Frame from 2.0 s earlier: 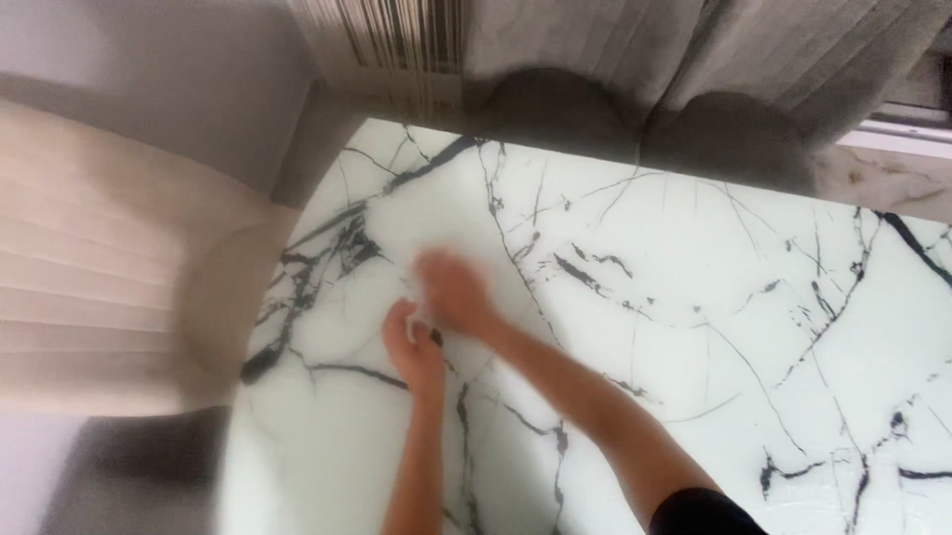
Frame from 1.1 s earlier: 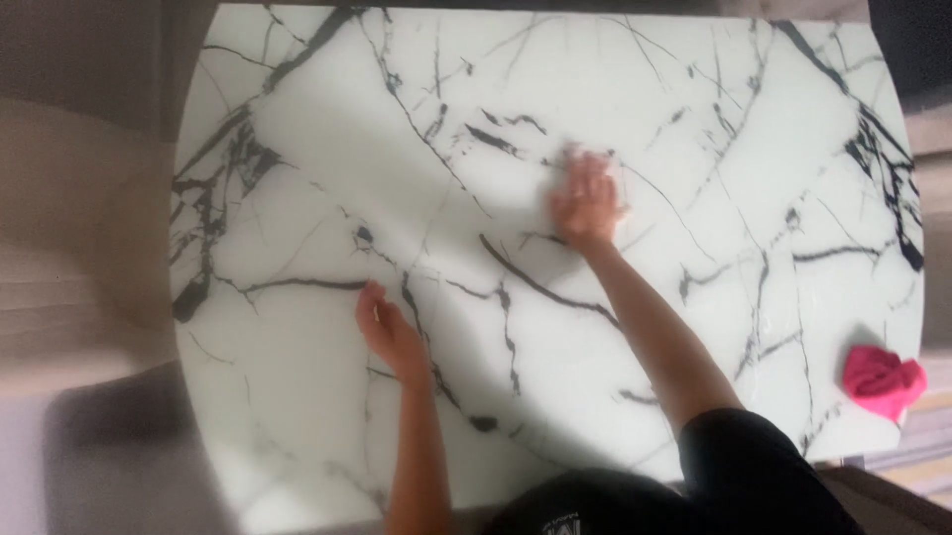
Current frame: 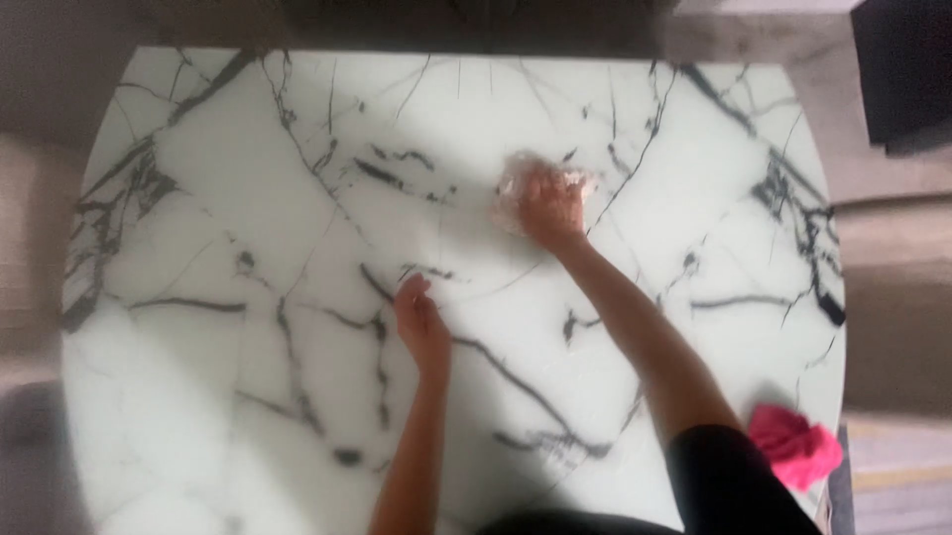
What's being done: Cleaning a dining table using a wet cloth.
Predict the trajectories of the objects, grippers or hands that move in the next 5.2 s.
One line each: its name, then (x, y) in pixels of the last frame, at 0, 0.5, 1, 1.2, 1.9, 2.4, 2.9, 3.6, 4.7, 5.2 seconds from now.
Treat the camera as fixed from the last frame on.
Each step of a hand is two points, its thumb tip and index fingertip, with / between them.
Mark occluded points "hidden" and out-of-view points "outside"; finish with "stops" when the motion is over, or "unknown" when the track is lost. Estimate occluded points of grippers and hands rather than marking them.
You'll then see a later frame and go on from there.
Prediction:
white wet cloth: (541, 193) (597, 124) (664, 98) (561, 123) (547, 92) (692, 128) (759, 179) (732, 182) (765, 108) (761, 122)
left hand: (420, 297)/(419, 279) (468, 249)/(468, 231) (497, 193)/(500, 177) (503, 165)/(509, 149) (512, 137)/(516, 119) (531, 166)/(536, 149) (581, 190)/(588, 175) (684, 203)/(687, 190) (692, 178)/(697, 164) (691, 180)/(696, 164)
right hand: (514, 203)/(524, 174) (542, 149)/(555, 104) (631, 93)/(644, 67) (554, 123)/(570, 89) (541, 87)/(550, 55) (657, 121)/(690, 101) (720, 172)/(751, 148) (723, 180)/(732, 149) (747, 109)/(763, 87) (743, 117)/(763, 93)

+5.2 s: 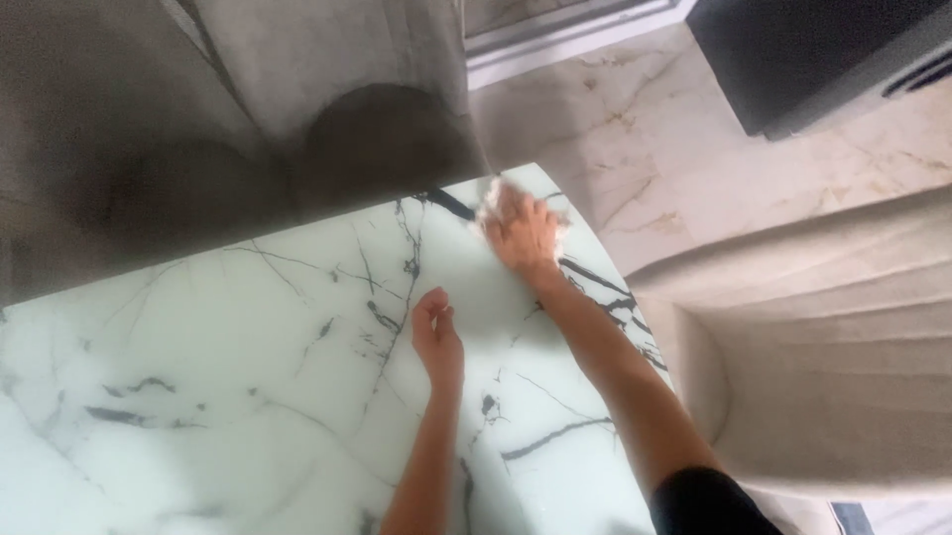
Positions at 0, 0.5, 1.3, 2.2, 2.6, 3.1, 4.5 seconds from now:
white wet cloth: (516, 217) (557, 286) (632, 348) (587, 429) (591, 473) outside outside
left hand: (441, 313)/(441, 295) (468, 336)/(467, 321) (487, 440)/(488, 428) outside outside outside outside
right hand: (488, 223)/(504, 191) (525, 302)/(556, 257) (634, 350)/(660, 324) (566, 432)/(553, 408) (586, 502)/(575, 461) outside outside

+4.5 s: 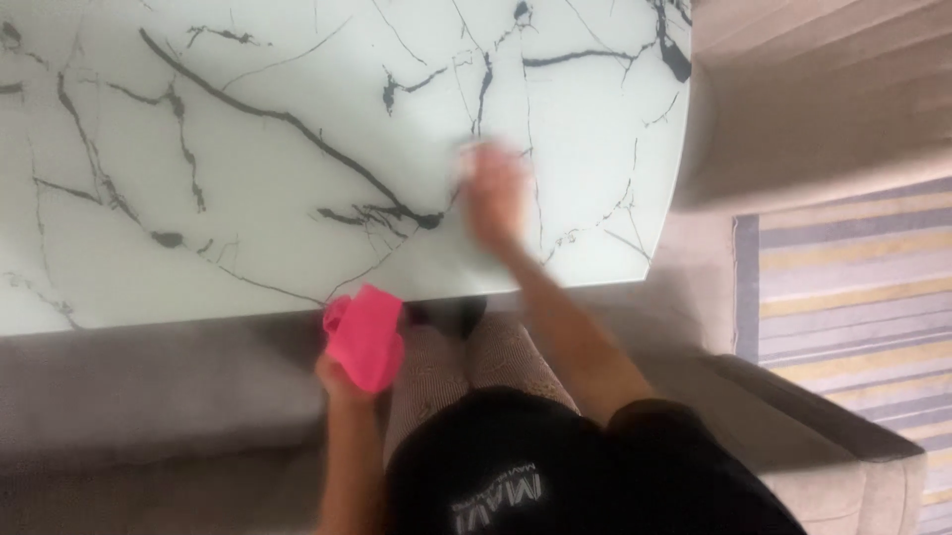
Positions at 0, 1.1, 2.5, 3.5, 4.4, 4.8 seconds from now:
white wet cloth: (491, 174) (581, 70) outside (512, 132) (350, 206) (177, 250)
pink cloth: (364, 337) (270, 187) (312, 32) (245, 181) (99, 292) (84, 329)
left hand: (337, 344)/(346, 307) (238, 178)/(257, 145) (278, 28)/(287, 8) (209, 173)/(213, 146) (56, 287)/(54, 268) (37, 338)/(38, 307)
right hand: (473, 190)/(484, 162) (542, 54)/(575, 38) outside (484, 121)/(520, 103) (331, 201)/(364, 185) (175, 266)/(149, 247)

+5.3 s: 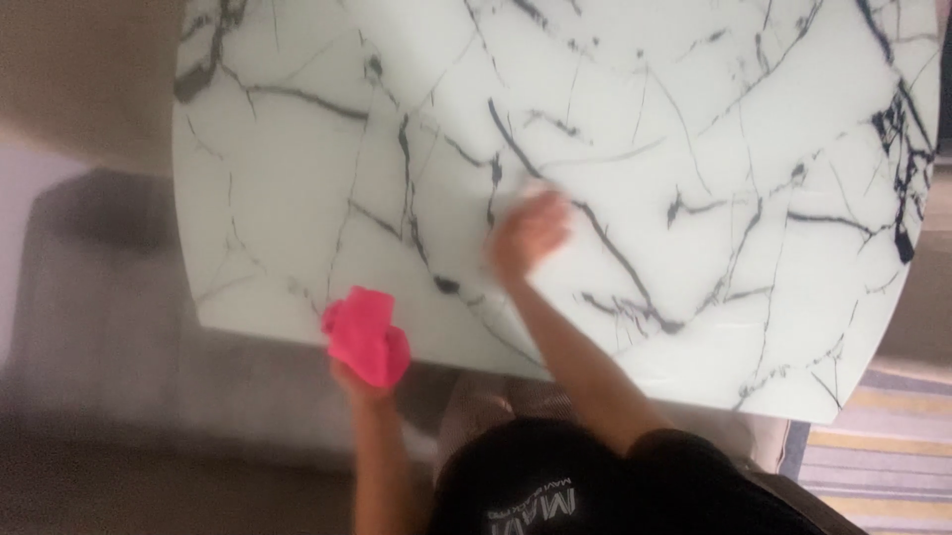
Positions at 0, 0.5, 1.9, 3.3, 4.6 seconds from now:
white wet cloth: (535, 213) (628, 108) (449, 240) (281, 320) (835, 359)
pink cloth: (366, 337) (369, 235) (307, 346) (320, 459) (750, 426)
left hand: (337, 338)/(339, 312) (345, 233)/(347, 207) (289, 348)/(280, 329) (299, 466)/(292, 441) (738, 403)/(746, 390)
right hand: (528, 204)/(554, 185) (601, 115)/(624, 90) (444, 237)/(449, 228) (298, 335)/(257, 325) (820, 364)/(840, 346)

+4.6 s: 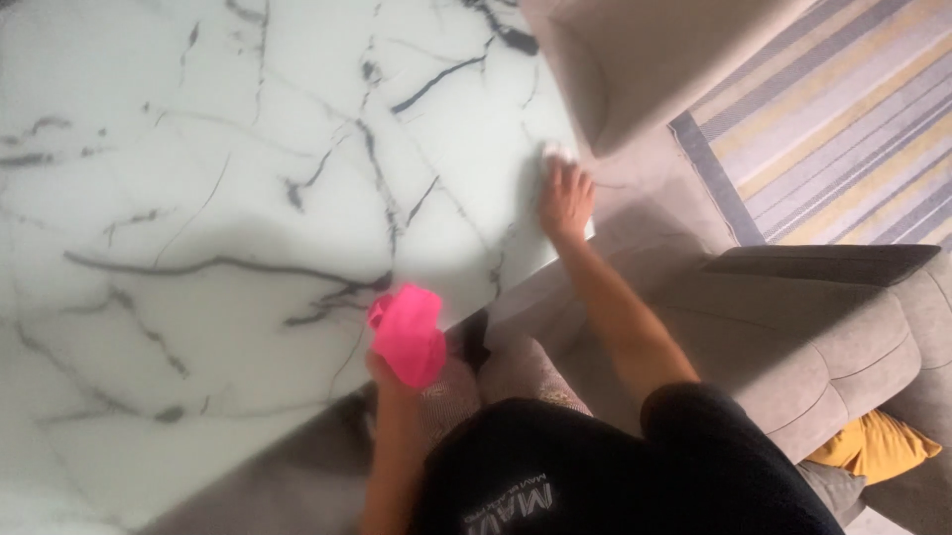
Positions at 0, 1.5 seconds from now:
white wet cloth: (561, 171) outside
pink cloth: (408, 334) outside
left hand: (379, 326)/(374, 311) outside
right hand: (553, 185)/(557, 157) outside

